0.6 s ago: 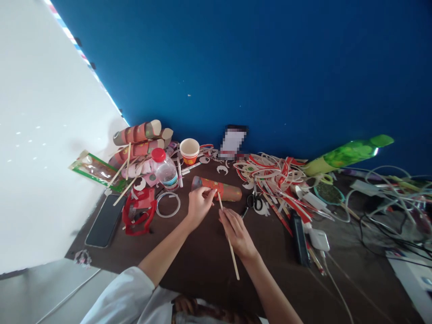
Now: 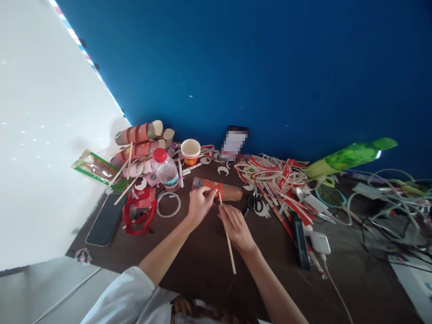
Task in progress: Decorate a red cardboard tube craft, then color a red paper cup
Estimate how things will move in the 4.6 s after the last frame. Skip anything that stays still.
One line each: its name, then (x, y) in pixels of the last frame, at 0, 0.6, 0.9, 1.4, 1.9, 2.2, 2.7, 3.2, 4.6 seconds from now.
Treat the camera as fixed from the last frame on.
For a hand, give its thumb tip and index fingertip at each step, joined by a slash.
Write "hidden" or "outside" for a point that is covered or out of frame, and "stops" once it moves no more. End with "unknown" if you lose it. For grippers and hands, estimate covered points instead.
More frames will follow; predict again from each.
red cardboard tube fish craft: (219, 190) (220, 185) (221, 185) (222, 188) (222, 186) (224, 188) (223, 202) (221, 204) (221, 215)
wooden stick: (227, 233) (232, 224) (233, 226) (232, 227) (237, 224) (260, 222) (276, 226) (274, 222) (279, 243)
left hand: (217, 189)/(216, 195) (202, 184)/(198, 180) (202, 182)/(198, 181) (211, 182)/(209, 184) (211, 189)/(210, 191) (202, 181)/(202, 183) (223, 183)/(234, 203) (229, 198)/(230, 198) (227, 207)/(227, 204)
right hand: (220, 216)/(215, 204) (225, 207)/(222, 195) (226, 208)/(224, 196) (225, 209)/(221, 197) (227, 206)/(222, 196) (245, 205)/(237, 199) (259, 215)/(251, 208) (265, 213)/(254, 210) (244, 221)/(239, 214)

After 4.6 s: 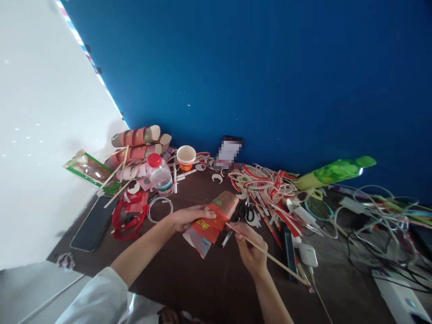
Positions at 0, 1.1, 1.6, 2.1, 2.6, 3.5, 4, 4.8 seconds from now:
red cardboard tube fish craft: (211, 223) (215, 210) (213, 209) (214, 206) (218, 184) (204, 203) (205, 205) (207, 207)
wooden stick: (266, 254) (250, 218) (253, 224) (250, 222) (240, 218) (228, 228) (229, 230) (230, 231)
left hand: (217, 216)/(218, 212) (220, 219)/(216, 201) (220, 216)/(213, 201) (217, 219)/(212, 199) (200, 199)/(204, 180) (204, 206)/(208, 195) (207, 202)/(210, 199) (209, 205)/(212, 202)
right hand: (233, 231)/(229, 223) (242, 213)/(240, 213) (239, 217)/(241, 216) (258, 219)/(245, 213) (247, 224)/(241, 216) (234, 235)/(230, 223) (236, 236)/(231, 230) (235, 236)/(229, 231)

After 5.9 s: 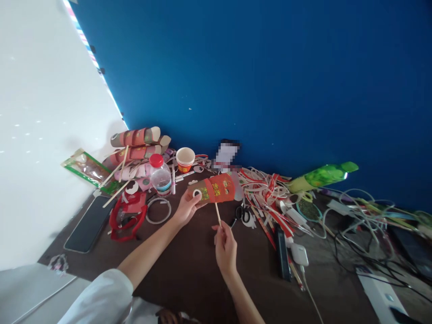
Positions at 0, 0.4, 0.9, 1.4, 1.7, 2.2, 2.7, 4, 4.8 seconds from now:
red cardboard tube fish craft: (215, 190) (219, 201) (227, 198) (226, 201) (224, 201) (223, 201) (227, 209) (222, 199) (223, 200)
wooden stick: (220, 222) (208, 235) (205, 221) (198, 214) (198, 210) (197, 210) (199, 214) (199, 208) (199, 208)
left hand: (201, 195)/(198, 189) (202, 198)/(200, 190) (213, 212)/(215, 211) (207, 206)/(210, 211) (205, 205)/(207, 211) (205, 205)/(204, 215) (207, 211)/(209, 216) (205, 204)/(209, 209) (205, 205)/(209, 209)
right hand: (220, 229)/(217, 222) (246, 214)/(243, 209) (242, 209)/(241, 211) (255, 203)/(249, 201) (249, 205)/(249, 205) (247, 207)/(249, 206) (227, 186)/(228, 187) (243, 199)/(242, 204) unknown

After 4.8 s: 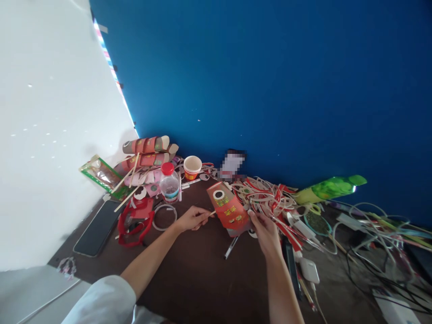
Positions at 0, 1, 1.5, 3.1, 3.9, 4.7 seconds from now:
red cardboard tube fish craft: (229, 209) (233, 217) (233, 217) (208, 170) (127, 128) (143, 134)
wooden stick: (205, 216) (209, 222) (209, 222) (178, 200) (117, 162) (127, 155)
left hand: (212, 213)/(214, 218) (216, 220)/(218, 224) (216, 221)/(217, 225) (183, 197)/(186, 204) (127, 150)/(131, 156) (131, 156)/(130, 143)

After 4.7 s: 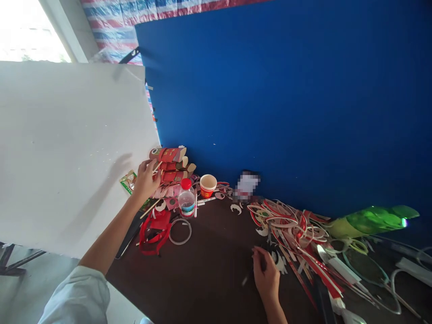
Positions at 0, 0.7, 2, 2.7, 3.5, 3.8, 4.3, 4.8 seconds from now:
red paper cup: (208, 184) (209, 183) (210, 176) (232, 215) (209, 179) (212, 183) (244, 228) (213, 184)
red paper cup: (207, 192) (207, 192) (207, 192) (207, 192) (207, 192) (218, 188) (247, 249) (261, 246)
left hand: (158, 172)/(159, 161) (211, 192)/(215, 186) (209, 187)/(217, 181) (227, 210)/(234, 206) (213, 183)/(216, 179) (217, 188)/(219, 190) (237, 220)/(235, 224) (213, 194)/(220, 189)
right hand: (255, 252)/(253, 248) (258, 252)/(255, 249) (257, 252)/(254, 249) (256, 253)/(252, 249) (257, 254)/(251, 250) (257, 254)/(252, 249) (242, 256)/(253, 242) (252, 253)/(270, 244)

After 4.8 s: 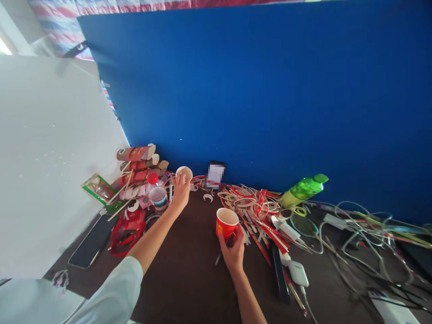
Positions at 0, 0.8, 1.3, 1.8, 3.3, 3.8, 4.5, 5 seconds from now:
red paper cup: (227, 224) (217, 223) (219, 224) (219, 223) (205, 209) stops
white marker with pink tip: (171, 196) (171, 196) (171, 195) hidden (203, 250) (211, 271) (243, 251) (244, 258)
white marker with teal band: (186, 197) (191, 201) (192, 205) stops
left hand: (186, 187)/(192, 180) (181, 214)/(186, 200) (185, 205)/(184, 198) unknown
right hand: (221, 232)/(235, 221) (216, 234)/(228, 221) (215, 233)/(225, 222) (216, 233)/(226, 221) (211, 246)/(212, 259) unknown

